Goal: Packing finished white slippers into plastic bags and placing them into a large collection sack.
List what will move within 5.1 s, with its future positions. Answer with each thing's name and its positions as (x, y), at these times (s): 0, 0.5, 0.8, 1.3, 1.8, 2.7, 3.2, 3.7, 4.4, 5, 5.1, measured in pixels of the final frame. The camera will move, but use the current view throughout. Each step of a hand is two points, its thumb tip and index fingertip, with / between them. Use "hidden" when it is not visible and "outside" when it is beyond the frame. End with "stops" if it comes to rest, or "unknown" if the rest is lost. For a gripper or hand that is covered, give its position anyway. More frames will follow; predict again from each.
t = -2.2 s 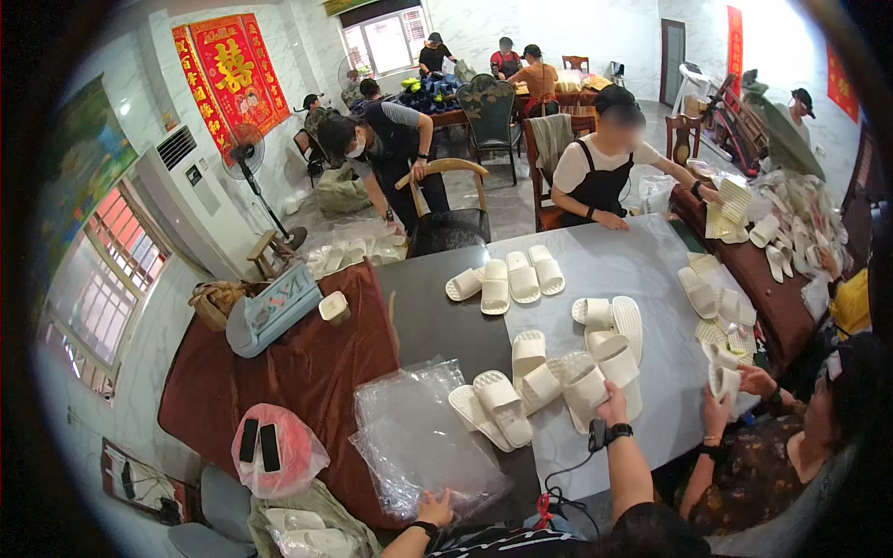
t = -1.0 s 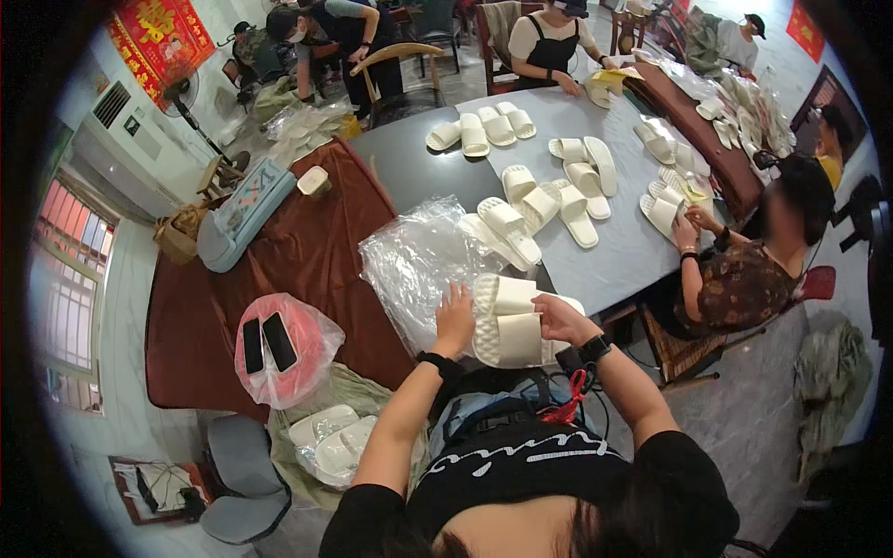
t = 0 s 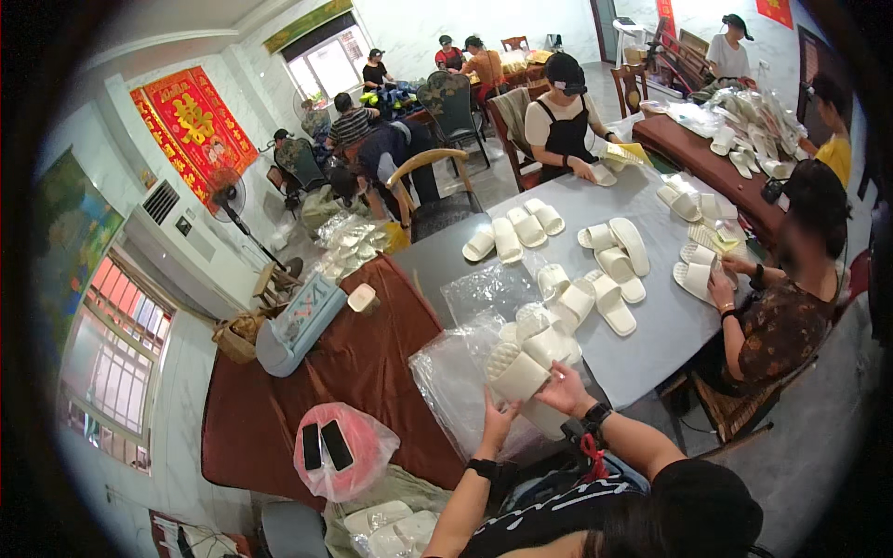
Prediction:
pair of white slippers: (527, 381) (544, 368) (545, 369) (540, 354) (551, 326) (503, 427) (411, 486) outside outside outside outside
clear plastic bag: (500, 328) (546, 351) (543, 353) (525, 363) (527, 353) (512, 420) (437, 446) (387, 550) outside outside outside
large green sack: (388, 516) (388, 516) (388, 516) (388, 516) (388, 516) (388, 516) (388, 516) (420, 534) (418, 533) (412, 540) (412, 539)
left hand: (519, 401)/(494, 388) (541, 414)/(528, 403) (521, 410)/(522, 410) (504, 400)/(508, 401) (465, 373)/(476, 372) (570, 426)/(570, 427) (420, 553)/outside outside outside outside outside
right hand: (553, 361)/(532, 360) (561, 349)/(539, 348) (542, 349)/(525, 351) (550, 329)/(532, 339) (563, 377)/(570, 369) (579, 372)/(562, 364) (490, 417)/(483, 402) (431, 518)/(428, 510) (442, 552)/(439, 539) (498, 548)/(480, 541) (506, 541)/(484, 542)

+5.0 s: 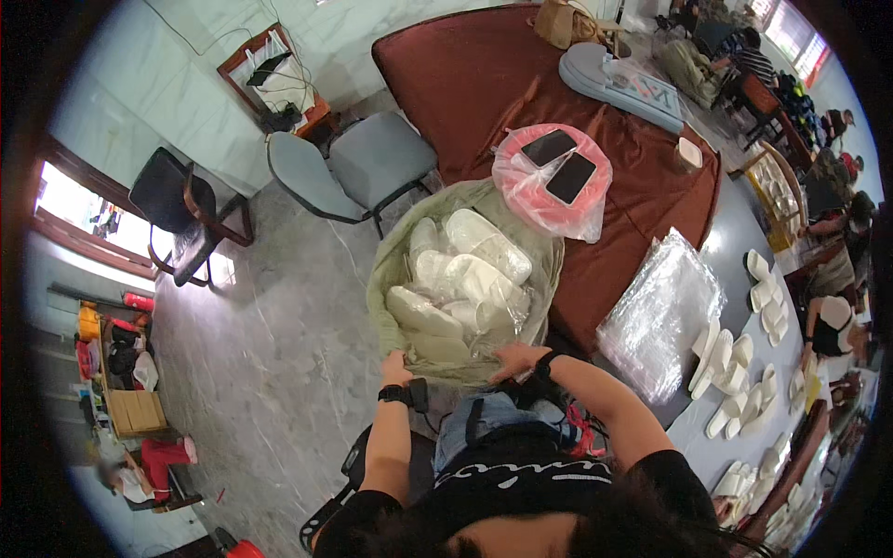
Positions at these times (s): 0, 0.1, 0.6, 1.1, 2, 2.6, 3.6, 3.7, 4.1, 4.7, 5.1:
large green sack: (463, 285) (464, 284) (466, 286) (465, 282) (481, 271) stops
white slipper: (716, 361) (716, 361) (716, 361) (716, 361) (716, 361) (716, 361) (710, 351) (711, 346) (747, 364) (735, 370) (727, 371)
white slipper: (702, 353) (702, 353) (702, 353) (702, 353) (702, 353) (702, 353) (691, 336) (694, 343) (715, 358) (726, 381) (726, 381)
left hand: (411, 362)/(403, 360) (411, 353)/(405, 353) (418, 367)/(417, 369) (436, 328)/(433, 331) (578, 288)/(581, 284) (688, 343)/(689, 342) (593, 358)/(611, 349) (594, 358)/(612, 350) (630, 359)/(636, 347) (611, 359)/(628, 341) (609, 360)/(621, 339)
right hand: (497, 382)/(493, 357) (509, 386)/(497, 363) (512, 382)/(503, 373) (526, 397)/(532, 397) (508, 381)/(507, 341) (604, 397)/(594, 373) (709, 343)/(702, 343) (705, 340)/(700, 340) (740, 378)/(733, 371) (727, 359)/(721, 361) (709, 366)/(712, 368)

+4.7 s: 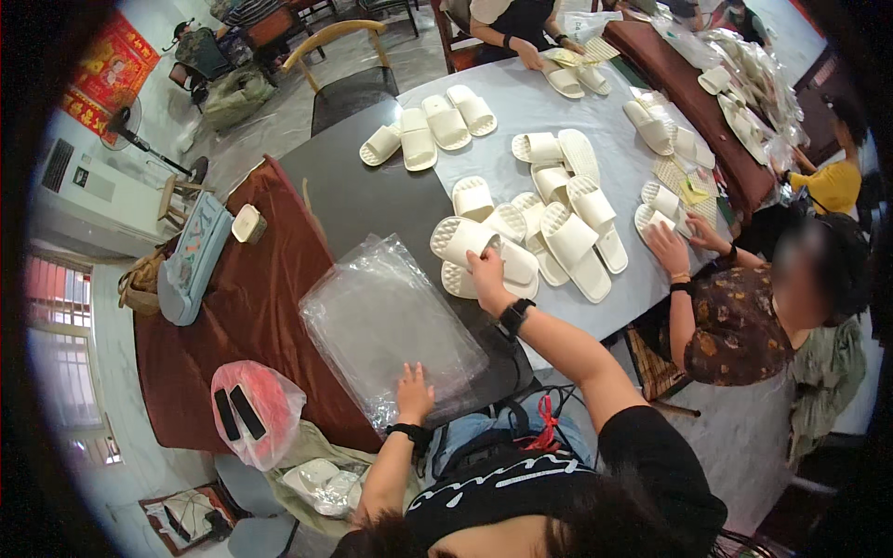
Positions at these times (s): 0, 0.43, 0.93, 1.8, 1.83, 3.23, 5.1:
white slipper: (483, 250) (491, 242) (475, 250) (471, 266) (471, 266) (479, 295) (506, 346)
white slipper: (481, 283) (481, 283) (481, 283) (471, 329) (470, 328) (481, 347) (495, 414)
clear plastic bag: (391, 329) (391, 329) (391, 329) (391, 329) (391, 329) (391, 329) (418, 316)
left hand: (431, 389)/(418, 365) (432, 389)/(415, 370) (427, 377)/(407, 369) (439, 408)/(419, 385) (438, 407)/(421, 383) (427, 404)/(429, 386) (467, 366)/(466, 346)
right hand: (468, 251)/(470, 257) (476, 265)/(483, 255) (464, 271)/(459, 271) (461, 287)/(462, 284) (458, 288)/(463, 281) (479, 298)/(473, 300) (486, 353)/(463, 353)

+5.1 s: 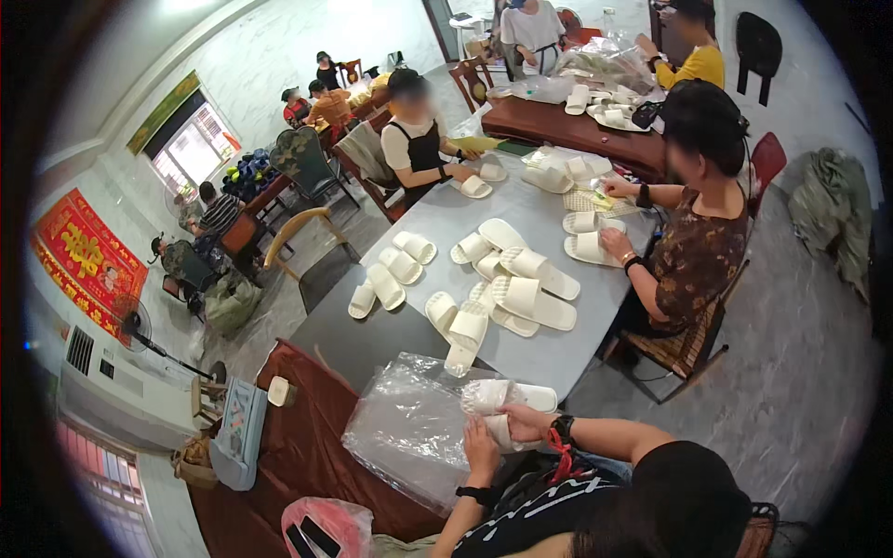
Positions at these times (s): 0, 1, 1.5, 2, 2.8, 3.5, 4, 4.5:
white slipper: (508, 396) (501, 386) (499, 396) (502, 393) (470, 404) (468, 406) (467, 406) (464, 397)
white slipper: (502, 431) (487, 421) (488, 429) (489, 427) (452, 429) (453, 430) (452, 429) hidden
clear plastic bag: (435, 412) (477, 387) (481, 400) (482, 398) (450, 414) (454, 415) (454, 414) (454, 404)
left hand: (491, 430)/(482, 415) (507, 429)/(508, 408) (506, 428)/(505, 409) (506, 430)/(505, 408) (471, 423)/(464, 400) (472, 422)/(469, 402) (473, 425)/(469, 404) (422, 402)/(422, 390)
right hand: (496, 410)/(479, 419) (501, 404)/(496, 417) (499, 410)/(492, 422) (499, 408)/(495, 420) (463, 421)/(452, 426) (478, 419)/(468, 426) (474, 417)/(467, 429) (458, 406)/(449, 412)

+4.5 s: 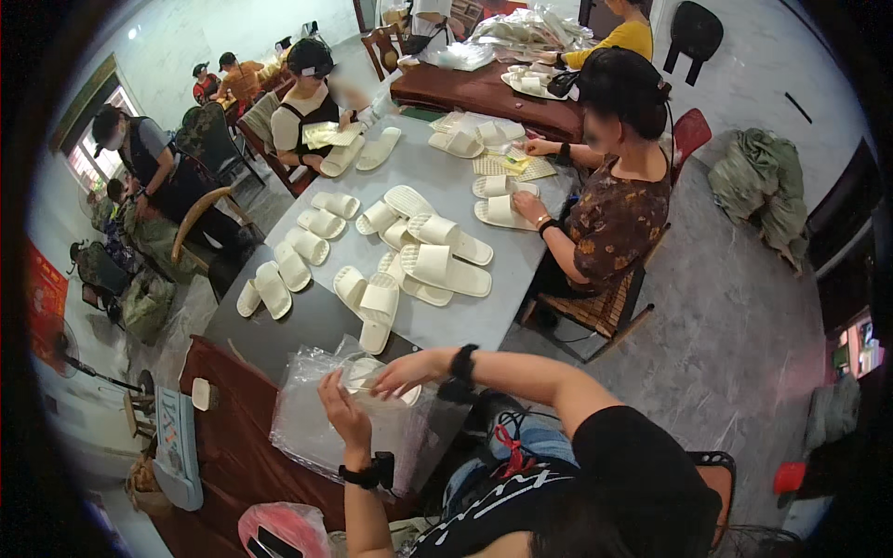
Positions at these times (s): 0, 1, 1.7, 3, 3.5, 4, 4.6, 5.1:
yellow sticker sheet: hidden (518, 184) (511, 186) (427, 306) (438, 283) (441, 288) (451, 279) (462, 269)
left hand: (338, 392)/(337, 378) (460, 367)/(457, 364) (461, 352)/(460, 352) (408, 284)/(388, 265) (413, 262)/(405, 256) (412, 251)/(412, 256) (419, 245)/(420, 248) (440, 236)/(439, 238)
right hand: (377, 390)/(369, 397) (518, 175)/(519, 181) (506, 173)/(505, 175) (447, 266)/(434, 257) (455, 234)/(450, 233) (452, 231)/(451, 234) (461, 225)/(459, 232) (476, 217)/(473, 219)

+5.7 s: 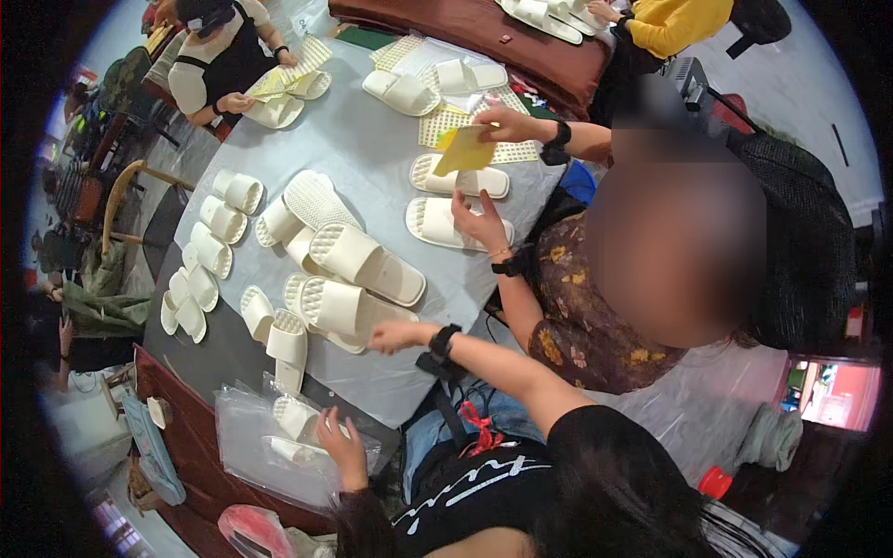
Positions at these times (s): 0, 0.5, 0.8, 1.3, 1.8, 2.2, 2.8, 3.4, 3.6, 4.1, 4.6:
white slipper: (303, 420) (303, 420) (303, 420) (303, 420) (303, 420) (303, 420) (303, 420) (303, 420) (303, 420) (305, 428) (301, 439)
white slipper: (296, 451) (296, 451) (296, 451) (296, 451) (296, 451) (296, 451) (296, 451) (296, 451) (296, 451) (304, 457) (303, 471)
clear plastic bag: (303, 434) (303, 434) (303, 434) (303, 434) (303, 434) (303, 434) (303, 434) (303, 434) (303, 434) (306, 435) (305, 455)
left hand: (349, 421)/(340, 411) (376, 437)/(365, 424) (366, 460)/(357, 447) (364, 480)/(358, 470) (372, 452)/(369, 441) (384, 422)/(380, 409) (381, 408)/(379, 396) (336, 490)/(302, 484) (343, 498)/(302, 499) (364, 472)/(333, 468) (313, 488)/(303, 477)
right hand: (371, 341)/(374, 345) (361, 360)/(368, 361) (358, 366)/(365, 368) (366, 387)/(370, 384) (433, 235)/(448, 213) (456, 181)/(485, 170) (462, 197)/(488, 187) (352, 436)/(339, 417) (346, 445)/(336, 425) (357, 475)/(309, 439) (326, 472)/(293, 444)

